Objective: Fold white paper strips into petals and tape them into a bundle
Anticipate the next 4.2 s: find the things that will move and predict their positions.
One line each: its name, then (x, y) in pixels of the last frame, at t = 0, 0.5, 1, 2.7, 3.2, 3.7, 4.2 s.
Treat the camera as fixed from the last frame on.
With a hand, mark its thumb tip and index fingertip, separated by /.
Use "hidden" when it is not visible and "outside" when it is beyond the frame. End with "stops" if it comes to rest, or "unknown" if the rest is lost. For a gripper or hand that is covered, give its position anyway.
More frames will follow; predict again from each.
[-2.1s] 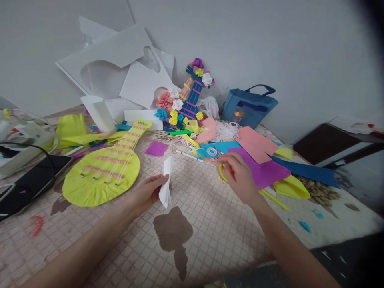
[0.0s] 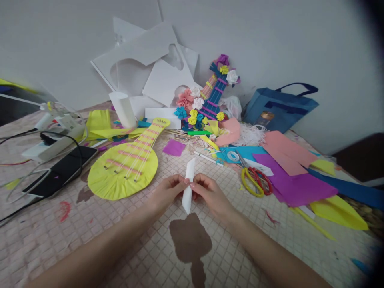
right hand: (190, 183)/(195, 189) (186, 190)/(193, 195) (185, 191)/(192, 194) (195, 195)/(193, 176) (198, 188)/(194, 184) (200, 188)/(198, 190) (199, 189)/(197, 191)

